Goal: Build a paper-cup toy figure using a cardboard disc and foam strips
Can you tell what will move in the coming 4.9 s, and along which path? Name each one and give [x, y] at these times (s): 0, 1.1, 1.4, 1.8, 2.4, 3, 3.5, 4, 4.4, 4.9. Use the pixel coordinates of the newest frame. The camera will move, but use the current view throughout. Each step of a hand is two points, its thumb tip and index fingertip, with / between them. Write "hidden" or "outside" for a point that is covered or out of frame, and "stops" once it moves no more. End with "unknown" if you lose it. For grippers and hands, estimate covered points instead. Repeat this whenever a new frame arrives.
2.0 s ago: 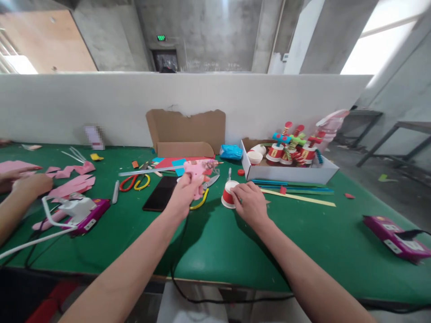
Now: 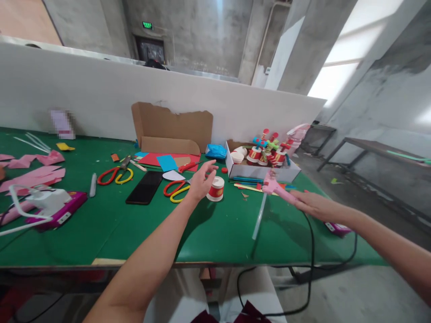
pink hot glue gun: [273, 185] [275, 192] [277, 202] stops
left hand: [215, 171]/[217, 161] [211, 173]/[218, 165] [212, 173]/[218, 166] [212, 173]/[219, 166] [216, 173]/[218, 167] [222, 193]/[220, 169] stops
right hand: [291, 195]/[298, 201] [281, 210]/[281, 207] [278, 211]/[280, 213] [281, 218]/[291, 223] [251, 164]/[241, 169] [237, 172]/[229, 175] [234, 173]/[228, 176] [234, 174]/[227, 177] [229, 175]/[224, 182] [227, 176]/[221, 183]

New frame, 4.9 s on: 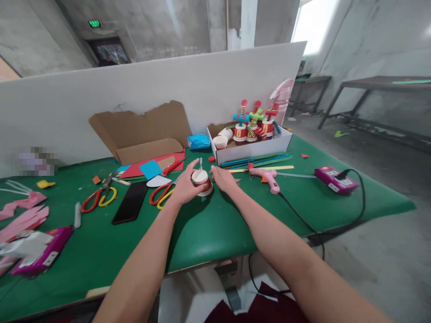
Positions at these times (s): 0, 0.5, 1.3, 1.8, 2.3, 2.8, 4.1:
left hand: [207, 185]/[200, 160] [201, 182]/[192, 156] [191, 178]/[191, 163] [189, 190]/[187, 191] [194, 191]/[187, 197] stops
right hand: [212, 166]/[209, 175] [202, 172]/[202, 168] [199, 182]/[199, 171] stops

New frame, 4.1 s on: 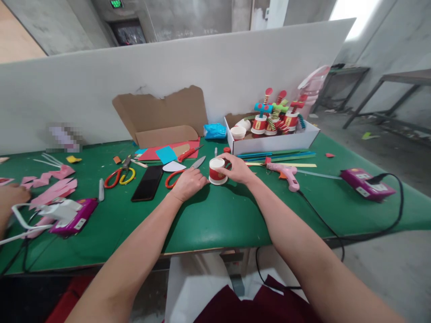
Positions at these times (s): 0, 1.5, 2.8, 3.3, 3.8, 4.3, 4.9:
red and white paper cup with disc base: [218, 170] [220, 161] [213, 155] [215, 158] [200, 151] [204, 155] [207, 156]
left hand: [210, 179]/[201, 184] [208, 164]/[205, 169] [216, 166]/[206, 143] [216, 171]/[209, 145] [211, 159]/[194, 137] [212, 163]/[198, 142] [216, 168]/[204, 146]
right hand: [216, 169]/[215, 161] [226, 150]/[222, 155] [217, 172]/[222, 137] [217, 172]/[215, 144] [221, 157]/[222, 148] [216, 160]/[214, 156] [216, 161]/[214, 160]

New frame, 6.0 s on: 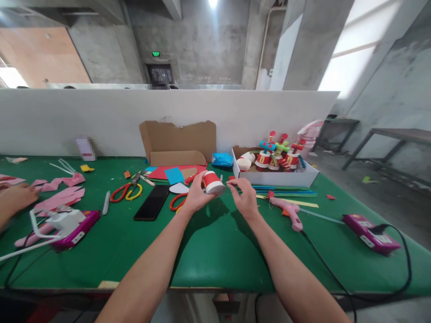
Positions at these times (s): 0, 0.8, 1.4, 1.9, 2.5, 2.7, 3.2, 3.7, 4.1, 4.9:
red and white paper cup with disc base: [213, 183] [215, 185] [215, 185] [215, 186] [195, 175] [196, 175] [211, 180] stops
left hand: [218, 193]/[208, 172] [218, 196]/[212, 173] [218, 195]/[212, 174] [220, 196]/[213, 175] [198, 173]/[202, 173] [197, 174]/[200, 173] [216, 191]/[205, 171] [218, 193]/[208, 173] [219, 195]/[210, 173] [214, 188]/[205, 173]
right hand: [227, 185]/[224, 184] [227, 185]/[226, 187] [228, 184]/[226, 186] [225, 187]/[224, 189] [236, 177]/[237, 191] [227, 184]/[229, 191] [228, 184]/[226, 186] [222, 188]/[220, 182] [223, 188]/[220, 187] [226, 186]/[219, 177]

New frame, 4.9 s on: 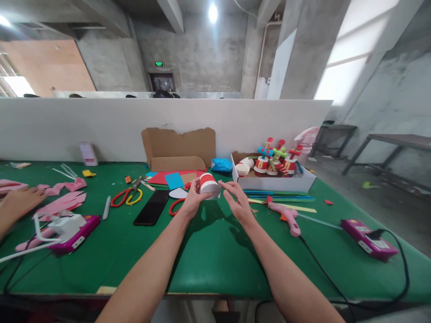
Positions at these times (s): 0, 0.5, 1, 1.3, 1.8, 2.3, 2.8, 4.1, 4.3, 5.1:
left hand: [212, 193]/[204, 178] [213, 193]/[205, 178] [214, 194]/[206, 178] [213, 194]/[205, 177] [205, 184]/[206, 177] [207, 183]/[213, 181] [215, 189]/[217, 182] [204, 182]/[196, 170] [203, 182]/[196, 170] [212, 191]/[203, 173]
right hand: [224, 191]/[217, 182] [224, 192]/[216, 182] [225, 192]/[216, 184] [225, 192]/[217, 188] [223, 190]/[226, 194] [217, 194]/[222, 181] [219, 195]/[229, 175] [223, 219]/[223, 220] [225, 211]/[225, 214] [222, 207]/[220, 208]

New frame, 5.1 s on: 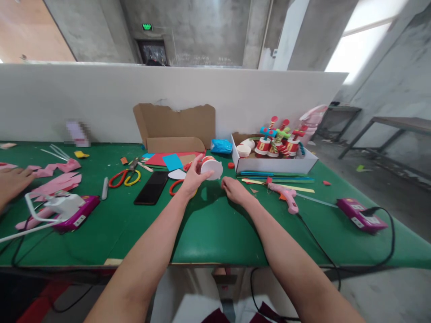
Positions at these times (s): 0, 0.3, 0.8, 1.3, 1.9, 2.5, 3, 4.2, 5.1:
right hand: [223, 188]/[221, 189] [219, 195]/[218, 192] [221, 187]/[219, 187] [215, 198]/[215, 198] [220, 188]/[219, 185] [219, 186]/[218, 189] [237, 186]/[232, 187] [240, 186]/[242, 191] [237, 195]/[236, 194]

